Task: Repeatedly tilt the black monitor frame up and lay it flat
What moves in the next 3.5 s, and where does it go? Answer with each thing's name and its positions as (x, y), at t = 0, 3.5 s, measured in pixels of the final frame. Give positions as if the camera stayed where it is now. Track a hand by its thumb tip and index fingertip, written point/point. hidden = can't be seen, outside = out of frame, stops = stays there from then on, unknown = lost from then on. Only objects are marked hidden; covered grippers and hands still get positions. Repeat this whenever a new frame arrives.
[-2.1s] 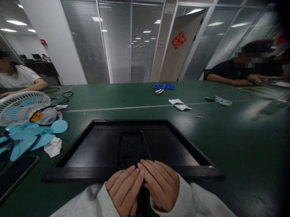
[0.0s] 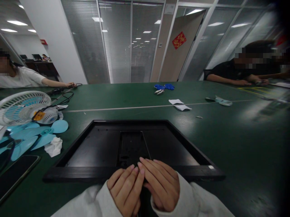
left hand: (134, 188)/(144, 173) (131, 128)/(129, 122)

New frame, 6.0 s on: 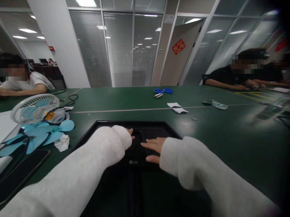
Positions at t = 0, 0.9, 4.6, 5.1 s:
black LG monitor frame: (134, 143) (134, 141) (211, 127) (210, 128)
right hand: (144, 158)/(141, 144) (144, 162)/(144, 149) (205, 138)/(209, 128) (203, 140)/(205, 134)

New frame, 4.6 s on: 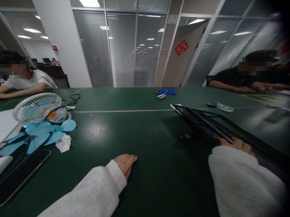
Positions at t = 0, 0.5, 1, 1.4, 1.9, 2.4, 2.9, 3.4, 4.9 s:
black LG monitor frame: (224, 133) (223, 133) (224, 134) (224, 134) (223, 134) (215, 132) (179, 132) (136, 133) (138, 137)
left hand: (130, 164)/(137, 158) (131, 163)/(138, 158) (131, 164)/(138, 158) (131, 164)/(138, 158) (131, 164)/(138, 158) (131, 165)/(138, 159) (131, 167)/(140, 159) (137, 190)/(149, 181) (148, 209)/(148, 185)
right hand: (218, 144)/(222, 133) (215, 146)/(217, 139) (216, 145)/(217, 139) (215, 145)/(217, 139) (215, 144)/(217, 138) (202, 142)/(205, 136) (173, 147)/(168, 139) (151, 152)/(141, 146) (156, 149)/(157, 142)

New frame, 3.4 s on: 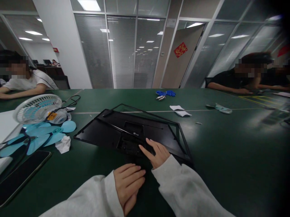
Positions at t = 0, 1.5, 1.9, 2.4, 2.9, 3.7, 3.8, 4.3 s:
black LG monitor frame: (135, 133) (137, 138) stops
left hand: (136, 188)/(148, 180) (147, 207)/(147, 184) (136, 190)/(147, 177) (134, 170)/(137, 155) (135, 170)/(137, 154) stops
right hand: (149, 152)/(140, 146) (155, 149)/(156, 143) (159, 148)/(159, 144) (161, 150)/(160, 144) (161, 150)/(160, 143) (160, 149)/(159, 140) (160, 148)/(159, 140) (159, 149)/(158, 144)

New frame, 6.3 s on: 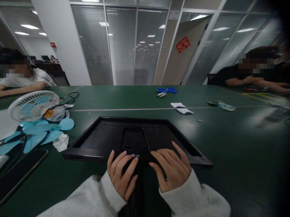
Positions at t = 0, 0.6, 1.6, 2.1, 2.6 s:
right hand: (154, 161)/(152, 153) (145, 174)/(138, 157) (146, 170)/(137, 157) stops

